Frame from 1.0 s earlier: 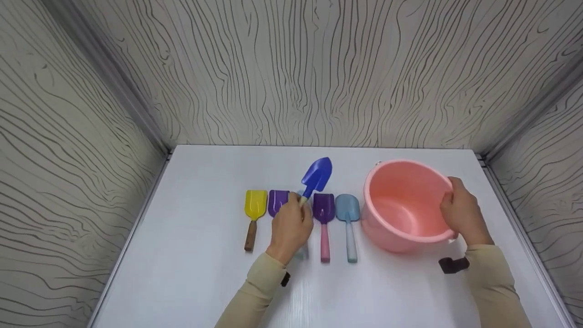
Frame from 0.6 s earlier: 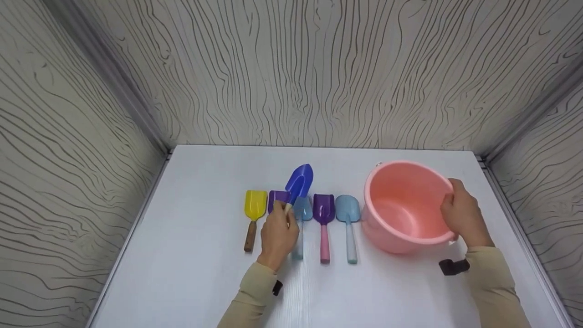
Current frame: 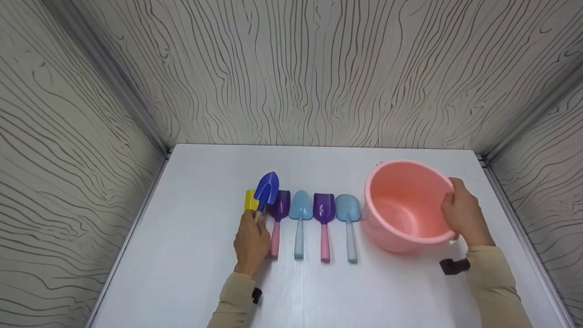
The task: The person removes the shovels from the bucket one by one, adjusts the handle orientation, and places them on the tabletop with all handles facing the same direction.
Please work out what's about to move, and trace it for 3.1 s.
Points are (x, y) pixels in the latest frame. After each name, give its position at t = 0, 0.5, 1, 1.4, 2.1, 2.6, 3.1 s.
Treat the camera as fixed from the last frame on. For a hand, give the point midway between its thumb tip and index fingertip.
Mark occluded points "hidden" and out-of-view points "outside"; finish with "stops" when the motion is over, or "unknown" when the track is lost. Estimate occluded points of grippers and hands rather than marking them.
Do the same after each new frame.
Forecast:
dark blue pointed shovel: (264, 198) (245, 202) (240, 206) (236, 208) (232, 211) stops
left hand: (268, 224) (255, 227) (250, 230) (241, 232) stops

